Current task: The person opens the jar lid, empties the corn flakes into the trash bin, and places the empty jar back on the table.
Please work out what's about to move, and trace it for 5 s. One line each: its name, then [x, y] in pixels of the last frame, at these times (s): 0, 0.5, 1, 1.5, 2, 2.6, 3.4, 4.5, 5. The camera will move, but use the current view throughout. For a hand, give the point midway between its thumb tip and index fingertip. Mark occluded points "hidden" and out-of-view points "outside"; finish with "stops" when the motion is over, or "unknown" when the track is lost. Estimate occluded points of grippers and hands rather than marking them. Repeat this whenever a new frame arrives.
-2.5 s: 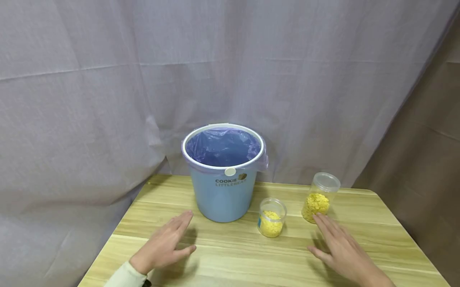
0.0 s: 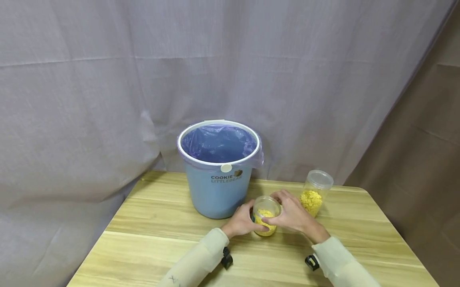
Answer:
short clear plastic jar with blue label: [265, 218] [262, 220] [255, 225] [253, 232] [251, 239] [249, 241] stops
clear round plastic lid: [267, 207] [263, 208] [259, 215] [256, 222] [255, 229] [254, 230] [258, 229] [256, 232] [257, 234]
left hand: [274, 214] [271, 216] [268, 221] [265, 229] [264, 237] [261, 239] stops
right hand: [273, 209] [270, 210] [266, 217] [263, 226] [261, 234] [263, 226] [262, 230] [263, 230] [263, 234]

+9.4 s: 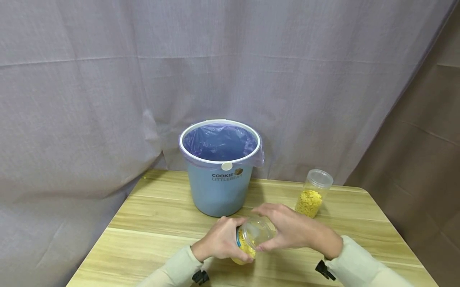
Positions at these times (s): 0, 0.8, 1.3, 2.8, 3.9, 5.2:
short clear plastic jar with blue label: [249, 242] [249, 241] [249, 242] [227, 240] [200, 240] [148, 174]
clear round plastic lid: [259, 234] [259, 232] [261, 233] [279, 233] [281, 242] [281, 244]
left hand: [261, 242] [262, 240] [262, 242] [239, 237] [212, 236] [161, 178]
right hand: [261, 230] [263, 232] [267, 231] [284, 230] [284, 233] [267, 139]

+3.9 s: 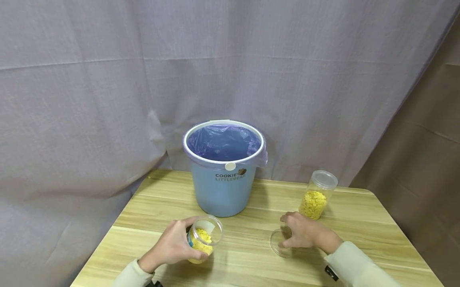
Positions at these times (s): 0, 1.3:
short clear plastic jar with blue label: [203, 240] [152, 173]
left hand: [215, 236] [166, 177]
right hand: [287, 233] [271, 139]

